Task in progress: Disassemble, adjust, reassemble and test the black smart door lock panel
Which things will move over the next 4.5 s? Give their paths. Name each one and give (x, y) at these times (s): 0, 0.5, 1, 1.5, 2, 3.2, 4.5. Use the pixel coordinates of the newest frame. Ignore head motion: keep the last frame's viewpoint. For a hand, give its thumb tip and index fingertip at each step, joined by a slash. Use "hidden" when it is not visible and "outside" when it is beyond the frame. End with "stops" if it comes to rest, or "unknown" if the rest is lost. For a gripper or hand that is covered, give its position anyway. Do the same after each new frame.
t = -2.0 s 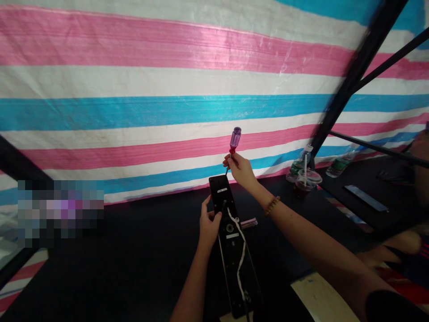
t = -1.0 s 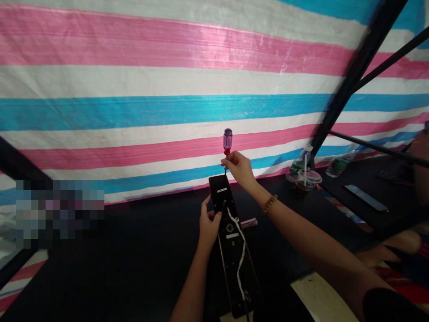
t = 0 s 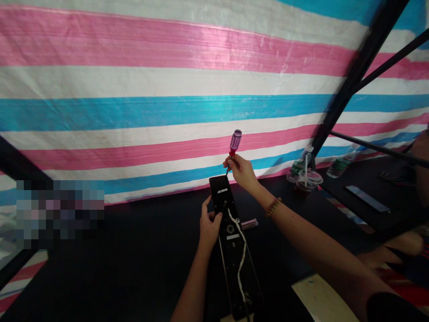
purple and red handled screwdriver: (232, 153) (240, 152) (263, 173) (265, 210) (259, 229) (248, 228) (250, 223)
left hand: (222, 213)/(212, 197) (221, 211)/(212, 197) (216, 206)/(216, 201) (205, 237)/(207, 235) (222, 249)/(217, 237) (229, 256)/(218, 240) (229, 256)/(218, 240)
right hand: (228, 160)/(227, 163) (233, 158)/(233, 162) (251, 178)/(246, 181) (259, 215)/(250, 222) (252, 237)/(246, 245) (246, 235)/(239, 241) (246, 232)/(242, 235)

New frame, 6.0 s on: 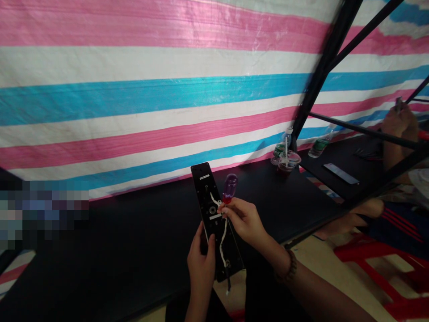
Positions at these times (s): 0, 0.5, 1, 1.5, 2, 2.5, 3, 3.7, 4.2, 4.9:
purple and red handled screwdriver: (227, 198) (233, 196) (236, 197) (235, 201) (233, 204) (230, 205) (228, 203) (233, 200) (237, 202) (238, 201)
right hand: (223, 209)/(221, 213) (227, 209)/(223, 211) (231, 207)/(224, 211) (230, 210)/(224, 213) (229, 213)/(223, 216) (227, 214)/(221, 216) (225, 211)/(220, 216) (230, 211)/(221, 214) (232, 211)/(225, 213) (233, 211)/(226, 214)

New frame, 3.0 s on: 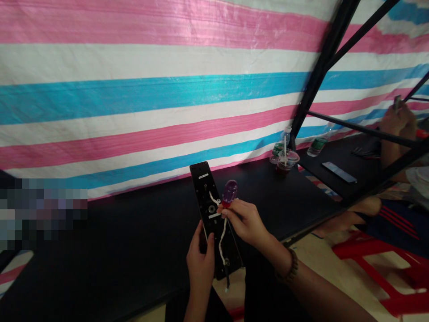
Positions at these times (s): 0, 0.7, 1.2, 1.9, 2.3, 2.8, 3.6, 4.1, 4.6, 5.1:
purple and red handled screwdriver: (227, 201) (232, 199) (236, 201) (236, 199) (237, 199) (230, 207) (223, 203) (225, 200) (228, 200) (231, 196)
left hand: (210, 234)/(202, 221) (210, 234)/(201, 222) (210, 234)/(201, 221) (210, 234)/(201, 222) (210, 234)/(201, 222) (210, 234)/(202, 221) (210, 234)/(202, 222) (210, 234)/(202, 222) (214, 212)/(211, 201) (214, 206)/(210, 204)
right hand: (223, 210)/(218, 215) (228, 209)/(220, 212) (231, 209)/(224, 212) (232, 209)/(224, 212) (232, 209)/(225, 213) (227, 215)/(220, 218) (223, 211)/(216, 217) (221, 212)/(216, 212) (222, 212)/(216, 212) (227, 208)/(220, 213)

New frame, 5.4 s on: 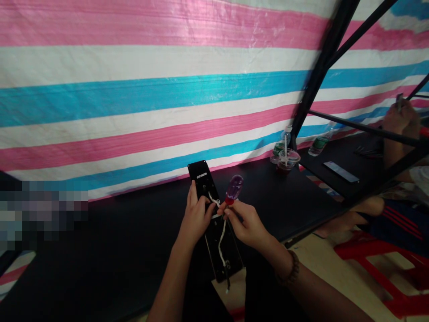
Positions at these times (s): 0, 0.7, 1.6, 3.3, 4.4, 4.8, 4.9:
purple and red handled screwdriver: (229, 199) (257, 190) (243, 195) (238, 193) stops
black lock back plate: (215, 219) (216, 221) (215, 221) (296, 214) (268, 198) stops
thick white cable: (224, 227) (224, 227) (224, 227) (224, 227) (224, 227) (234, 226) (234, 217)
small square metal bracket: hidden hidden hidden (211, 213) (194, 240) (191, 244) (191, 244)
left hand: (213, 204)/(211, 205) (205, 212)/(209, 208) (177, 227)/(179, 226) (209, 216)/(208, 205) (191, 222)/(193, 217) (195, 185)/(197, 184) (195, 184)/(196, 186)
right hand: (227, 211)/(220, 215) (241, 202)/(237, 203) (249, 203)/(250, 208) (297, 227)/(290, 221) (235, 191)/(231, 184) (220, 206)/(216, 203) (232, 202)/(228, 200)

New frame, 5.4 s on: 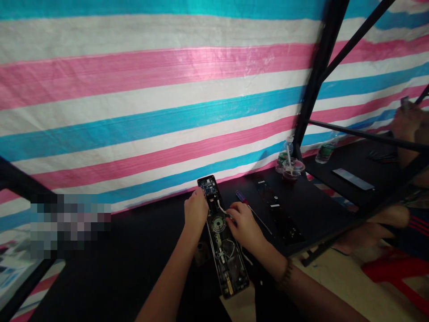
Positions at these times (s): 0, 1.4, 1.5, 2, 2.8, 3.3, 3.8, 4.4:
thick white cable: (240, 234) (243, 237) (230, 220) (252, 208) (264, 214) stops
thin white wire: (209, 229) (188, 228) (184, 231) (188, 226) (201, 209) (208, 234) stops
left hand: (202, 195)/(204, 195) (206, 230)/(206, 223) (211, 230)/(206, 221) (211, 232)/(206, 222) (205, 222)/(193, 214) (211, 202)/(198, 187) (204, 203)/(198, 189) (199, 202)/(197, 192)
right hand: (228, 218)/(225, 214) (221, 201)/(216, 195) (218, 196)/(216, 195) (217, 192)/(215, 193) (218, 211)/(218, 197) (214, 198)/(217, 189) (217, 196)/(213, 198) (217, 196)/(213, 200)

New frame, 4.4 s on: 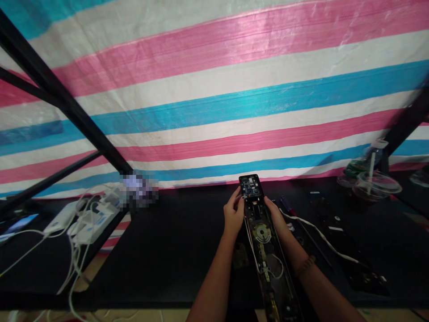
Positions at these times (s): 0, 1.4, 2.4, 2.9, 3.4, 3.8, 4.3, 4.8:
left hand: (242, 199)/(240, 187) (245, 200)/(242, 211) stops
right hand: (262, 197)/(255, 200) (263, 197)/(254, 201) (262, 197)/(252, 197) (262, 197)/(258, 188) stops

